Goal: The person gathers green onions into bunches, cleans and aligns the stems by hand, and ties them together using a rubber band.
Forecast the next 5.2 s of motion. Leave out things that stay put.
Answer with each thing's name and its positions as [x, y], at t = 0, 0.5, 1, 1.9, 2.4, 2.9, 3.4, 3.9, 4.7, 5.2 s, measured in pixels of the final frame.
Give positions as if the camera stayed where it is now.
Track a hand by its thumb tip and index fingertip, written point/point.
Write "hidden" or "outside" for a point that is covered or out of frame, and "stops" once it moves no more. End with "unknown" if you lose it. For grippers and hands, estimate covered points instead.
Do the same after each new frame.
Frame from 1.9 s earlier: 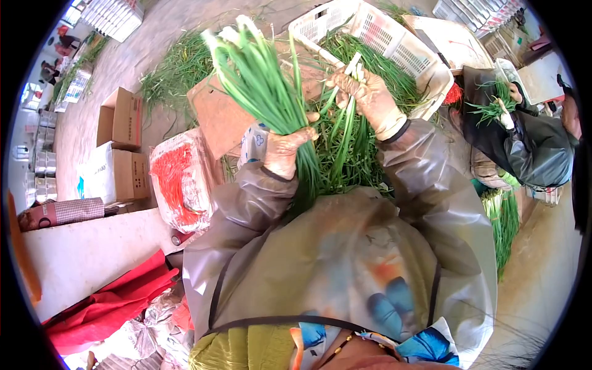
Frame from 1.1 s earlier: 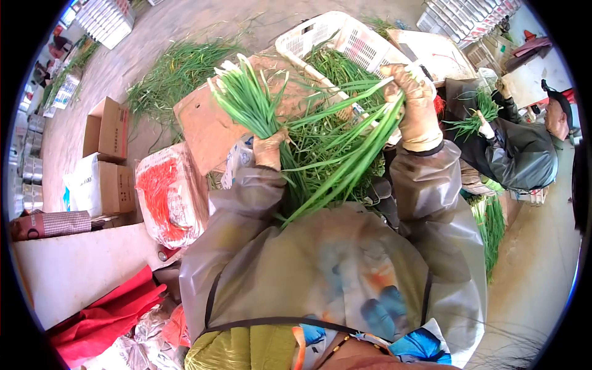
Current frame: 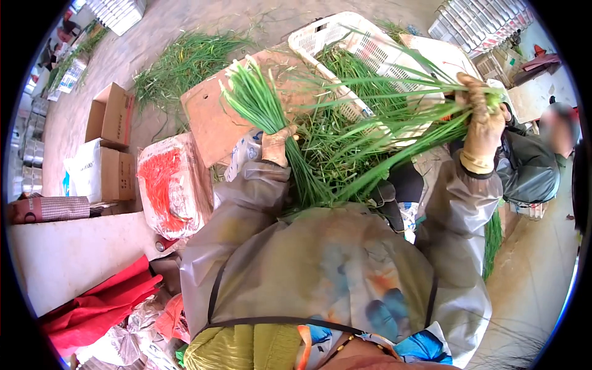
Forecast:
bunch of green onions: [275, 128] [297, 134] [294, 133] [289, 138] [287, 136] [296, 139] [286, 139] [288, 143] [294, 124] [278, 134]
bunch of green onions: [416, 141] [373, 139] [373, 137] [365, 157] [369, 144] [363, 121] [398, 121] [357, 133] [342, 153] [369, 152]
left hand: [294, 127]/[286, 118] [307, 160]/[323, 148] [309, 156]/[312, 118] [301, 152]/[305, 124] [305, 157]/[305, 124] [313, 164]/[316, 135] [305, 165]/[307, 124] [303, 157]/[305, 142] [314, 139]/[312, 127] [291, 138]/[292, 133]
right hand: [479, 86]/[467, 76] [364, 93]/[358, 93] [380, 90]/[375, 87] [347, 128]/[342, 123] [349, 113]/[340, 98] [359, 57]/[348, 55] [412, 71]/[400, 73] [338, 88]/[334, 83] [328, 125]/[327, 106] [345, 118]/[343, 113]

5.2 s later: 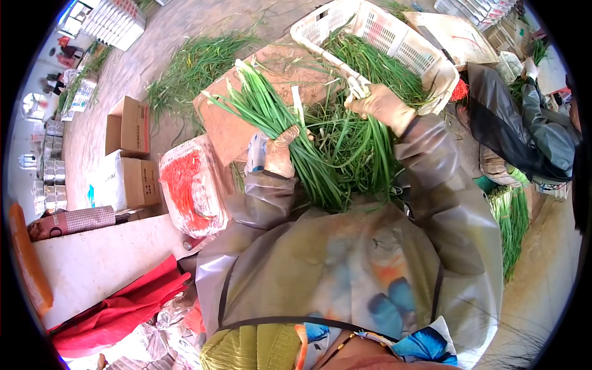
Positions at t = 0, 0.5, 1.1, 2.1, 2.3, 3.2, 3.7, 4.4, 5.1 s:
bunch of green onions: [284, 128] [291, 126] [291, 124] [284, 123] [269, 128] [278, 115] [306, 113] [314, 118] [305, 122]
bunch of green onions: [377, 137] [366, 120] [357, 139] [355, 130] [379, 117] [380, 112] [391, 107] [373, 126] [356, 137]
left hand: [297, 130]/[298, 124] [310, 133]/[310, 127] [308, 129]/[308, 124] [309, 129]/[301, 121] [291, 135]/[284, 126] [309, 123]/[297, 102] [330, 131]/[324, 114] [327, 130]/[331, 117] [326, 130]/[322, 111]
right hand: [348, 103]/[347, 99] [352, 72]/[351, 65] [329, 105]/[329, 103] [336, 86]/[336, 75] [371, 61]/[374, 58] [361, 67]/[356, 63] [399, 55]/[391, 50] [348, 96]/[347, 91] [327, 104]/[324, 91]

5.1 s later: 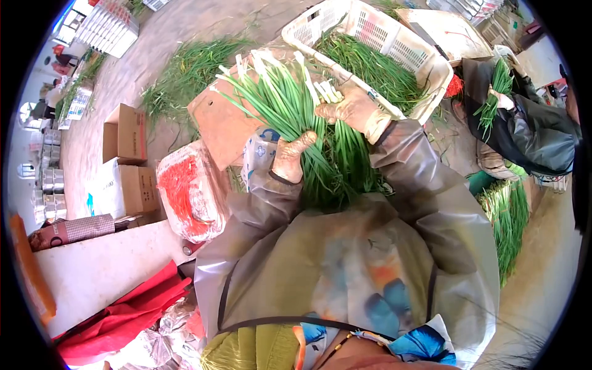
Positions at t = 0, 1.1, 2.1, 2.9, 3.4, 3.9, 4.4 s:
bunch of green onions: [296, 128] [275, 139] [291, 132] [293, 136] [288, 131] [298, 132] [286, 131]
bunch of green onions: [348, 141] [416, 74] [344, 126] [350, 120] [412, 116] [351, 128] [364, 128]
left hand: [318, 135]/[314, 116] [291, 140]/[286, 128] [298, 141]/[313, 129] [314, 144]/[306, 126] [308, 142]/[304, 117] [315, 143]/[314, 121] [300, 136]/[298, 128]
right hand: [318, 109]/[315, 95] [451, 30]/[440, 24] [319, 86]/[316, 83] [330, 72]/[330, 65] [425, 66]/[413, 54] [316, 95]/[316, 88] [353, 96]/[341, 91]

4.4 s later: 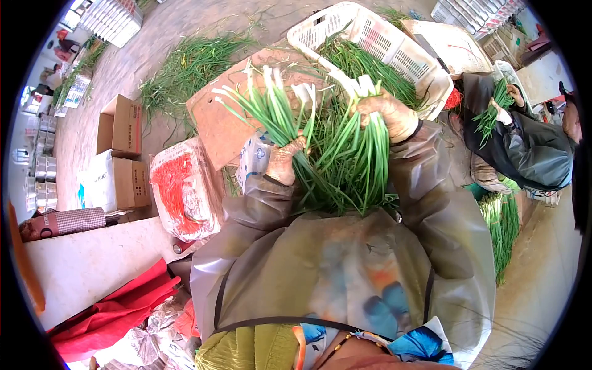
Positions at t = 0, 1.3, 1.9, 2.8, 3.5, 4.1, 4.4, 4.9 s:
bunch of green onions: [288, 135] [281, 137] [286, 131] [282, 121] [286, 133] [293, 133] [308, 147] [344, 169]
bunch of green onions: [369, 139] [401, 126] [358, 124] [341, 136] [339, 163] [332, 167] [351, 171] [407, 185]
left hand: [302, 142]/[300, 133] [298, 137]/[291, 130] [307, 137]/[301, 130] [294, 120]/[297, 116] [299, 131]/[300, 124] [310, 136]/[305, 127] [331, 158]/[324, 144] [354, 184]/[358, 175]
right hand: [361, 107]/[349, 100] [386, 90]/[382, 86] [344, 86]/[341, 90] [329, 105]/[328, 109] [328, 134]/[327, 131] [312, 146]/[315, 139] [338, 139]/[337, 133] [419, 155]/[410, 144]

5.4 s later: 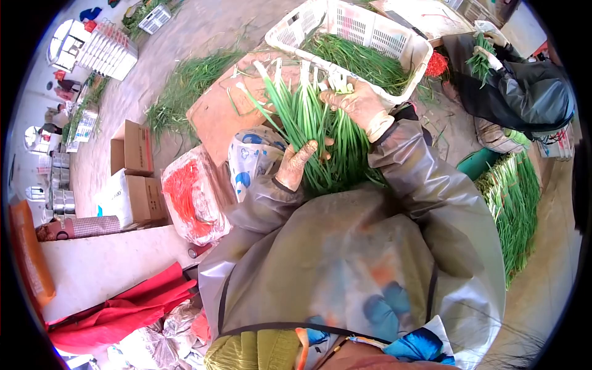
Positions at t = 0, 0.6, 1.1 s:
bunch of green onions: [303, 129] [297, 114] [280, 123]
bunch of green onions: [346, 131] [348, 127] [362, 106]
left hand: [314, 143]/[323, 136] [315, 118]/[316, 105] [279, 115]/[291, 103]
right hand: [320, 100]/[325, 88] [325, 101]/[321, 95] [346, 64]/[344, 55]

